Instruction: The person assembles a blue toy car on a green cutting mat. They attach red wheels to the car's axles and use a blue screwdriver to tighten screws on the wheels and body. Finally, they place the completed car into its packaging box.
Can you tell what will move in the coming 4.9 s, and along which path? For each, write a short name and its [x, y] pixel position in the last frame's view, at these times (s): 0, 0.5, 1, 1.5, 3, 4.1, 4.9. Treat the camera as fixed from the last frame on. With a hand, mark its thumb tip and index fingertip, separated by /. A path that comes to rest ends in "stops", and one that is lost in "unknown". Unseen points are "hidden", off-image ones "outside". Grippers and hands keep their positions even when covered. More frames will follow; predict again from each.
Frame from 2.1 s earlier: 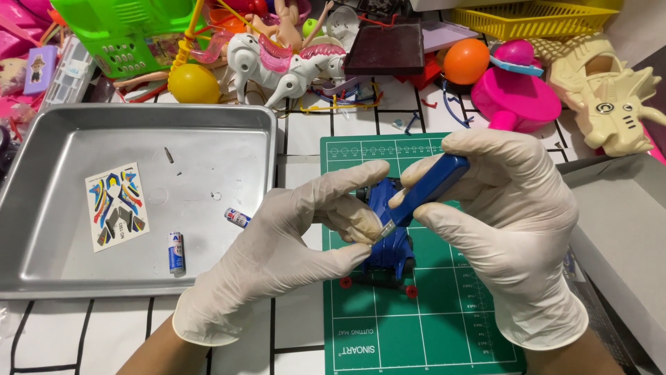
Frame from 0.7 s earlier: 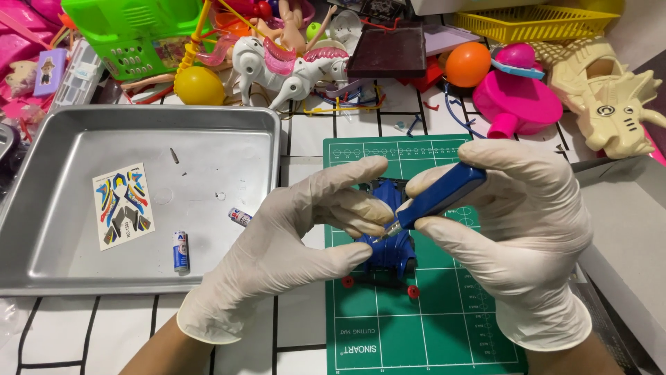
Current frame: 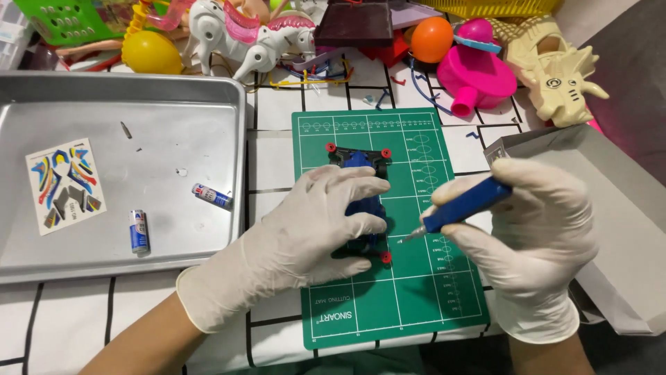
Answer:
blue screwdriver: [460, 207] [424, 237] [417, 235] [413, 235] [404, 257] stops
tiny screw: [401, 241] [386, 254] hidden hidden hidden hidden hidden
left hand: [370, 266]/[381, 225] [376, 240]/[385, 230] [371, 243]/[379, 235] [377, 239]/[382, 232] [385, 238]/[376, 238] [381, 237]/[375, 241] [382, 233]/[373, 242]
right hand: [446, 226]/[499, 165] [421, 255]/[439, 212] [415, 253]/[431, 212] [411, 252]/[425, 212] [428, 269]/[430, 256] [403, 267]/[418, 250] [407, 259]/[414, 236]

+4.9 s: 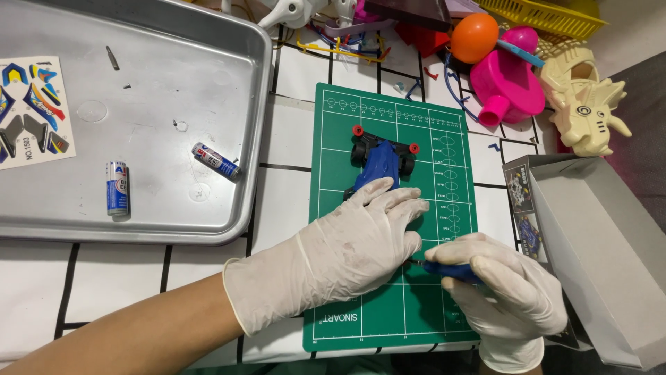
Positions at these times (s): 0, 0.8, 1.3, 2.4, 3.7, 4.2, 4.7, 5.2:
blue screwdriver: [445, 270] [444, 271] [442, 271] [446, 273] [483, 253] [479, 248] [551, 208] [543, 236]
left hand: [411, 240]/[397, 247] [411, 240]/[401, 243] [414, 240]/[402, 244] [409, 245]/[401, 245] [358, 125]/[359, 122] [159, 123]/[182, 116] [323, 156]/[328, 145] [413, 232]/[423, 195]
right hand: [443, 275]/[474, 256] [442, 276]/[474, 259] [435, 284]/[475, 265] [435, 272]/[474, 260] [470, 271]/[510, 220] [466, 260]/[506, 203] [532, 218]/[599, 149] [523, 266]/[606, 213]

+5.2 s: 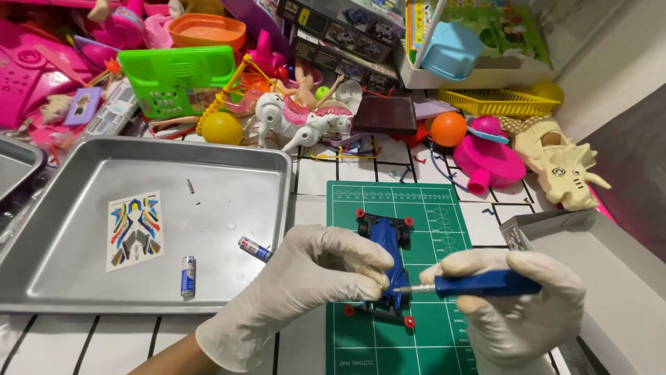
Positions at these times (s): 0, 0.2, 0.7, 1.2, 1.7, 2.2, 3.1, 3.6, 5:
blue screwdriver: [473, 284] [475, 307] [466, 302] [465, 305] [464, 306] [452, 314] [472, 313] [411, 291] [369, 295]
tiny screw: hidden [391, 296] [389, 291] [388, 291] [385, 288] [382, 279] [381, 280] [354, 302] hidden
left hand: [379, 289]/[387, 261] [379, 298]/[388, 268] [381, 297]/[391, 269] [382, 297]/[391, 268] [380, 297]/[388, 267] [379, 287]/[381, 258] [380, 285]/[386, 246] [350, 249]/[336, 298] [335, 314]/[371, 241]
right hand: [464, 309]/[513, 262] [526, 284]/[457, 284] [477, 346]/[507, 285] [470, 348]/[510, 291] [489, 349]/[503, 293] [489, 331]/[453, 294] [528, 296]/[463, 293] [417, 313]/[423, 266] [379, 309]/[372, 280]

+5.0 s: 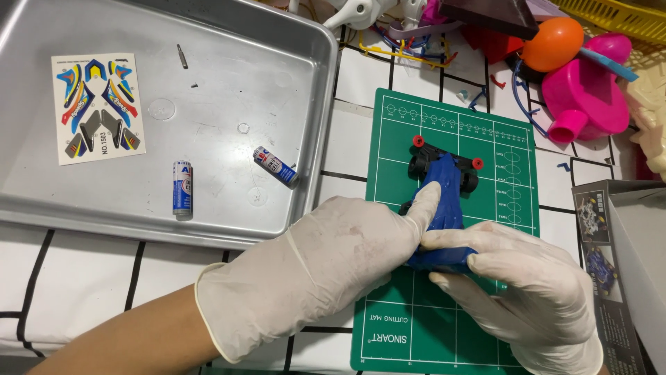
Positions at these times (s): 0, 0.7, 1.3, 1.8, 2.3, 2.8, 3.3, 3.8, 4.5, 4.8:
blue screwdriver: [437, 260] [440, 265] [433, 269] [429, 268] [424, 270] [425, 275] [423, 276] [423, 281] [421, 277] [415, 276]
left hand: [373, 267]/[433, 184] [383, 263]/[440, 185] [380, 256]/[440, 179] [397, 257]/[420, 184] [396, 251]/[410, 182] [391, 247]/[409, 180] [390, 248]/[409, 181] [387, 246]/[401, 201] [385, 244]/[408, 184] [390, 245]/[408, 183]
right hand: [438, 275]/[460, 249] [440, 273]/[479, 258] [451, 281]/[459, 267] [436, 292]/[448, 263] [456, 291]/[441, 266] [445, 302]/[446, 275] [451, 311]/[439, 284] [450, 356]/[433, 291] [447, 330]/[424, 280] [419, 312]/[417, 277]

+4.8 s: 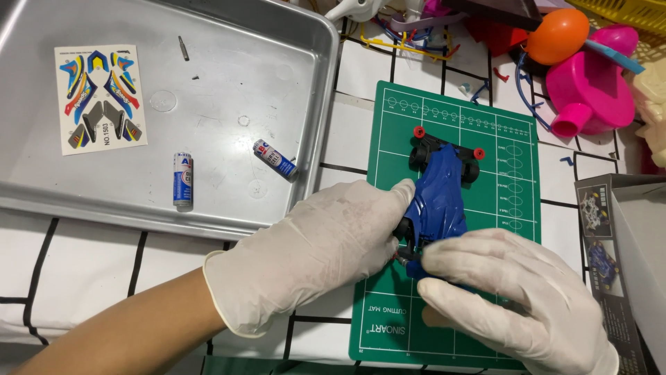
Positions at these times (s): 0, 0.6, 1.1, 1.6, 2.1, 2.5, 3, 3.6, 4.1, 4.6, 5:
blue screwdriver: [416, 270] [412, 267] [412, 268] [410, 265] [415, 266] [451, 280] [467, 248] [530, 199] [538, 179] [544, 182] [567, 167]
left hand: [391, 240]/[410, 178] [392, 242]/[411, 180] [388, 239]/[411, 180] [389, 238]/[411, 181] [389, 240]/[411, 182] [390, 237]/[412, 181] [399, 237]/[409, 184] [320, 56]/[326, 38] [176, 67]/[181, 56] [181, 75]/[199, 74] [365, 92]/[363, 94]
right hand: [419, 306]/[418, 271] [420, 302]/[420, 265] [413, 309]/[417, 263] [425, 294]/[418, 272] [414, 289]/[419, 263] [418, 292]/[410, 272] [446, 252]/[462, 227] [510, 212]/[546, 150] [532, 187]/[545, 150] [537, 190]/[553, 149] [564, 172]/[587, 131]

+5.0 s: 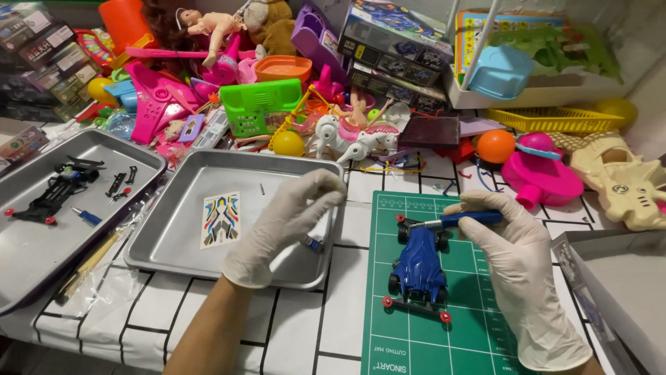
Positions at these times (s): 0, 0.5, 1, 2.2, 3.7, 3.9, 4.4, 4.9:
blue screwdriver: [461, 219] [475, 232] [462, 245] [465, 255] [468, 257] [469, 256] [477, 247] [489, 186]
tiny screw: hidden hidden [406, 248] [407, 244] [406, 244] [407, 242] [411, 240] [450, 204]
left hand: [341, 195]/[342, 196] [395, 242]/[398, 248] [400, 248]/[402, 248] [403, 243]/[401, 238] [402, 244]/[401, 236] [404, 246]/[401, 236] [411, 249]/[405, 219] [422, 222]/[429, 209]
right hand: [459, 221]/[464, 198] [457, 239]/[482, 199] [444, 254]/[466, 221] [437, 259]/[470, 240] [445, 266]/[491, 230] [445, 267]/[496, 230] [458, 257]/[508, 213] [474, 196]/[504, 158]

